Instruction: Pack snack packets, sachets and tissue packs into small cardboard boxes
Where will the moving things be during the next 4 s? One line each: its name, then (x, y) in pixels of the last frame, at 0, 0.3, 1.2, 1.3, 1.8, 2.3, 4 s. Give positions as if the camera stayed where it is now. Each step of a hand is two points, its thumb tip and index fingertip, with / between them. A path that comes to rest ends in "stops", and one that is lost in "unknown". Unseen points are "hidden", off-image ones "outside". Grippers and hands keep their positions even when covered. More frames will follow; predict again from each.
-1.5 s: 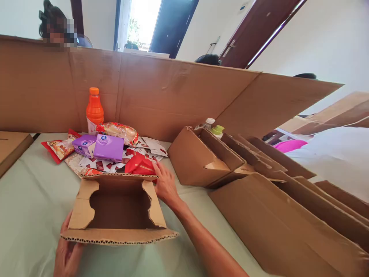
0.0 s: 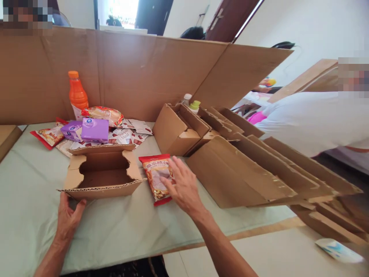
small cardboard box: (103, 173) (106, 175) (104, 172) (104, 172) (109, 177) (110, 188) hidden
red snack packet: (158, 178) (159, 180) (165, 184) (167, 182) (211, 154) (114, 162) (120, 190)
right hand: (162, 177)/(164, 161) (158, 184)/(155, 168) (169, 202)/(160, 183) (172, 198)/(162, 181) (192, 168)/(196, 162) (121, 162)/(117, 163) (164, 123)/(158, 127)

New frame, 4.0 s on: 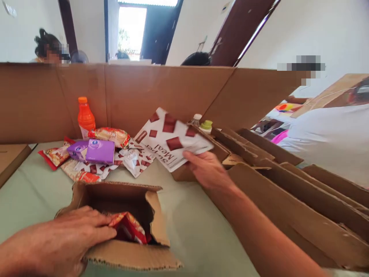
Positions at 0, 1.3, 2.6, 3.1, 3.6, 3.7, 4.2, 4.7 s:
small cardboard box: hidden (117, 222) (119, 229) (121, 226) (122, 223) (125, 226) (120, 220) (122, 222)
white Super Meal sachet: (171, 139) (115, 208) stops
white Super Meal sachet: (135, 160) (135, 160) (162, 159) (111, 210) (111, 203) (112, 205) (122, 205) (122, 205)
right hand: (175, 149)/(168, 151) (150, 174)/(141, 173) (173, 177)/(166, 176) (129, 219)/(119, 194) (134, 213)/(136, 216) (134, 213)/(138, 215) (165, 237)/(152, 232) (180, 250)/(166, 215)

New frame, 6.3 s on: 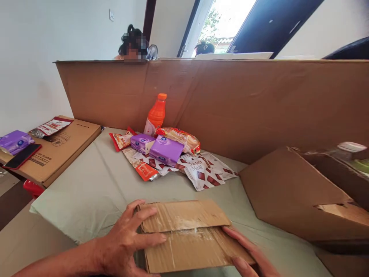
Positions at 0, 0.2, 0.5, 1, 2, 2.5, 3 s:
small cardboard box: (187, 235) (156, 218) (62, 153) (77, 121) hidden hidden (96, 115)
left hand: outside/(164, 239) (132, 255)/(142, 226) (76, 183)/(75, 170) (78, 130)/(76, 125) unknown

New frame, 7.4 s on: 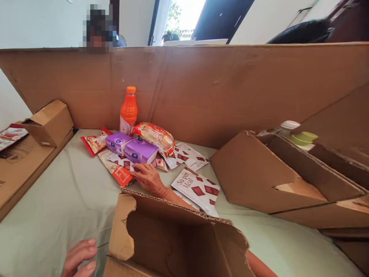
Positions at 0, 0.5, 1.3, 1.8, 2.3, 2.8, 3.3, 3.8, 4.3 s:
Three Squirrels nut pouch: (115, 167) (142, 162) outside outside outside outside outside outside outside
right hand: (134, 175)/(129, 175) (169, 157)/(167, 158) outside outside outside outside outside outside outside

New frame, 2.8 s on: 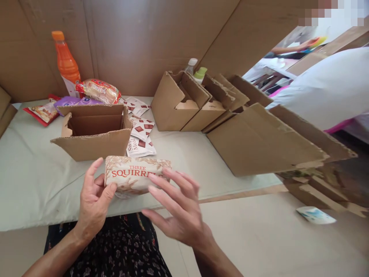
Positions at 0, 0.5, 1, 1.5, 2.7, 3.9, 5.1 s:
deeper cardboard box: (95, 133) (95, 133) (95, 133) (95, 133) (95, 133) (95, 133) (95, 142)
Three Squirrels nut pouch: (137, 175) (129, 190) (135, 183) (122, 196) (108, 193) (113, 213) (85, 111)
left hand: (112, 182)/(103, 163) (113, 195)/(122, 195) (118, 184)/(124, 181) (113, 175)/(111, 173) (94, 194)/(109, 182) (109, 204)/(117, 200) (73, 152)/(70, 156)
right hand: (148, 207)/(147, 194) (144, 190)/(138, 183) (139, 186)/(141, 178) (126, 172)/(127, 175) (113, 189)/(122, 183) (113, 204)/(116, 198) (101, 110)/(104, 111)

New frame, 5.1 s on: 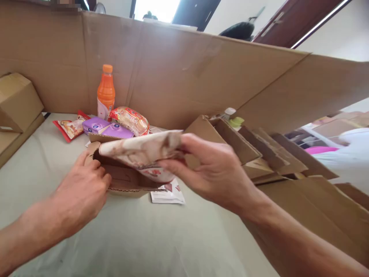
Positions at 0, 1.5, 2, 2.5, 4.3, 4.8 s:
deeper cardboard box: (124, 173) (107, 186) (113, 188) (117, 189) (119, 187) (120, 191)
Three Squirrels nut pouch: (144, 154) (126, 202) stops
white Super Meal sachet: hidden (169, 162) (164, 175) (261, 163) (124, 193) (124, 193)
white Super Meal sachet: (168, 193) (168, 193) (168, 193) (168, 193) (165, 182) (162, 163)
left hand: (102, 186)/(98, 190) (72, 194)/(98, 199) (87, 205)/(105, 209) (89, 215)/(103, 207) (83, 213)/(105, 197) (82, 213)/(104, 194)
right hand: (161, 156)/(167, 159) (171, 176)/(166, 170) (157, 204)/(155, 180) (238, 182)/(209, 170) (157, 187)/(156, 183) (165, 182)/(157, 184)

